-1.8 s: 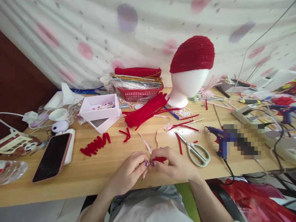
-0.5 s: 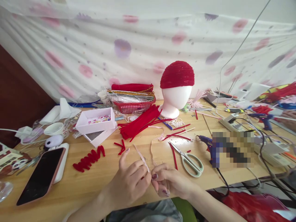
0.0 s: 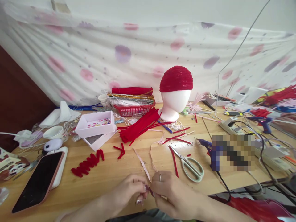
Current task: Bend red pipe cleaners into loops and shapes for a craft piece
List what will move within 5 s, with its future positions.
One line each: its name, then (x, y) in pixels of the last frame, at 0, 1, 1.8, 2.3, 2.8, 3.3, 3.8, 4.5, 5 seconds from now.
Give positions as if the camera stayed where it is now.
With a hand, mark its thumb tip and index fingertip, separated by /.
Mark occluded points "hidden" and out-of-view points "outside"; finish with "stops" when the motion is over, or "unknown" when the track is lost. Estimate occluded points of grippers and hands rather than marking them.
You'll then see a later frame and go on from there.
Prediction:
red pipe cleaner loop: (148, 189) (150, 190) (144, 169) (143, 174) (142, 174) (142, 168) (138, 166) (144, 173) (141, 177)
left hand: (149, 189)/(145, 196) (152, 179)/(143, 193) (142, 176)/(142, 183) (140, 183)/(141, 187) (141, 182)/(141, 189) (137, 177)/(140, 181) (133, 173)/(137, 177) (137, 183)/(137, 195) (135, 188)/(138, 197)
right hand: (155, 196)/(156, 205) (153, 195)/(153, 203) (142, 168)/(145, 178) (141, 176)/(144, 186) (142, 165)/(144, 173) (146, 162)/(146, 167) (141, 164)/(136, 173) (155, 153)/(153, 166) (146, 160)/(147, 174)

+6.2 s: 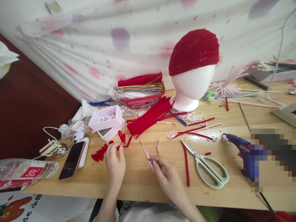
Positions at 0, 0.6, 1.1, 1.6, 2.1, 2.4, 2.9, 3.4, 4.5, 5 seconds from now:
red pipe cleaner loop: (121, 136) (132, 160) (127, 166) (130, 167) (131, 172) (129, 172) (94, 162) (103, 156) (128, 159) (129, 162)
bent red pipe cleaner: (123, 139) (127, 166) (117, 169) (123, 169) (123, 175) (121, 175) (88, 160) (98, 157) (122, 163) (128, 164)
bent red pipe cleaner: (129, 142) (129, 142) (129, 142) (129, 142) (129, 142) (129, 142) (126, 145) (138, 156) (135, 155) (140, 161)
left hand: (121, 146)/(123, 146) (132, 172)/(134, 174) (129, 175)/(131, 179) (133, 177)/(139, 180) (132, 182)/(138, 184) (129, 181)/(135, 184) (101, 168)/(103, 167) (107, 164)/(110, 167) (132, 169)/(138, 166) (133, 172)/(140, 175)
right hand: (151, 160)/(148, 164) (132, 157)/(136, 174) (124, 159)/(128, 172) (126, 162)/(132, 174) (128, 164)/(134, 174) (128, 161)/(132, 173) (132, 143)/(129, 143) (142, 150)/(139, 152) (140, 157)/(130, 162) (146, 152)/(144, 160)

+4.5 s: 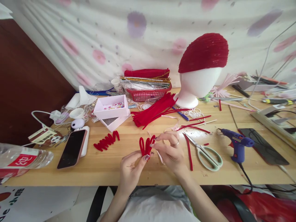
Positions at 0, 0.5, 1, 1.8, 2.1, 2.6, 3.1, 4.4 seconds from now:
red pipe cleaner loop: (142, 146) (145, 149) (149, 149) (150, 151) (151, 150) (140, 145) (135, 145) (158, 156)
bent red pipe cleaner: (148, 146) (152, 147) (153, 148) (156, 150) (156, 149) (145, 144) (141, 143) (165, 160)
bent red pipe cleaner: (152, 142) (158, 147) (157, 149) (162, 150) (161, 149) (150, 144) (147, 143) (170, 165)
left hand: (147, 155)/(152, 152) (150, 157)/(158, 159) (151, 159)/(159, 161) (152, 162)/(159, 167) (150, 160)/(157, 165) (146, 154)/(151, 155) (144, 154)/(151, 153) (158, 168)/(162, 181)
right hand: (158, 144)/(150, 147) (165, 138)/(161, 146) (158, 141)/(160, 154) (150, 154)/(155, 162) (147, 151)/(152, 159) unknown

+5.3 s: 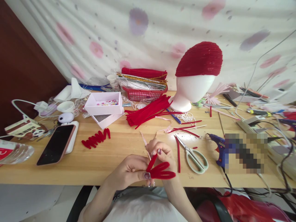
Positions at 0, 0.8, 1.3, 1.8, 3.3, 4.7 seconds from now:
red pipe cleaner loop: (152, 163) (145, 152) (145, 155) (141, 157) (139, 153) (138, 149)
bent red pipe cleaner: (160, 168) (152, 160) (148, 158) (146, 158) (141, 154) (139, 150)
bent red pipe cleaner: (164, 175) (156, 165) (150, 159) (149, 160) (142, 155) (140, 151)
left hand: (153, 175)/(155, 190) (145, 164)/(148, 178) (143, 162)/(144, 174) (142, 163)/(145, 174) (130, 158)/(130, 166) (129, 154)/(131, 164)
right hand: (157, 151)/(153, 155) (175, 135)/(167, 140) (144, 148)/(148, 152) (141, 147)/(140, 152) (141, 145)/(137, 147) (137, 144)/(137, 144)

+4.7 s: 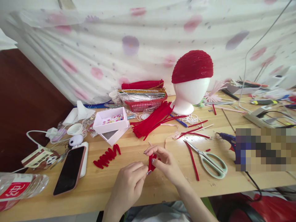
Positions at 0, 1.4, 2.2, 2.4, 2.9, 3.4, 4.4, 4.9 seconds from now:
red pipe cleaner loop: (151, 163) (142, 156) (148, 160) (149, 158) (146, 158) (143, 157) (146, 159) (134, 149)
bent red pipe cleaner: (153, 163) (149, 155) (153, 158) (155, 157) (151, 156) (149, 155) (150, 158) (137, 149)
bent red pipe cleaner: (154, 164) (153, 160) (158, 160) (158, 161) (156, 157) (154, 156) (154, 158) (140, 149)
left hand: (143, 169)/(147, 180) (145, 167)/(152, 172) (146, 169)/(155, 172) (146, 167)/(153, 175) (144, 166)/(154, 168) (146, 166)/(154, 168) (151, 168)/(157, 169) (140, 158)/(143, 156)
right hand: (150, 158)/(149, 157) (154, 154)/(151, 158) (155, 161)/(154, 165) (159, 151)/(158, 153) (154, 159)/(154, 162) (163, 147)/(157, 147) (175, 145)/(174, 138) (211, 154)/(207, 158)

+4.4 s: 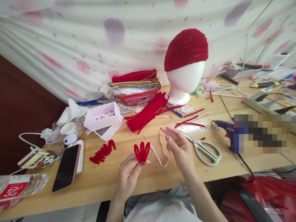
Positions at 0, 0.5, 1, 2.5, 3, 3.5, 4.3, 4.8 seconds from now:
red pipe cleaner loop: (137, 153) (127, 144) (135, 144) hidden hidden hidden hidden hidden
bent red pipe cleaner: (142, 151) (130, 143) (138, 143) (125, 138) (123, 140) stops
bent red pipe cleaner: (147, 151) (134, 143) (142, 143) (135, 140) stops
straight red pipe cleaner: (187, 150) (187, 150) (187, 150) (177, 142) (181, 144) (178, 145) (158, 151) (151, 156)
left hand: (142, 161)/(149, 161) (133, 152)/(136, 150) (138, 152)/(143, 150) (128, 145)/(130, 150) unknown
right hand: (166, 136)/(167, 130) (204, 143)/(200, 147) unknown

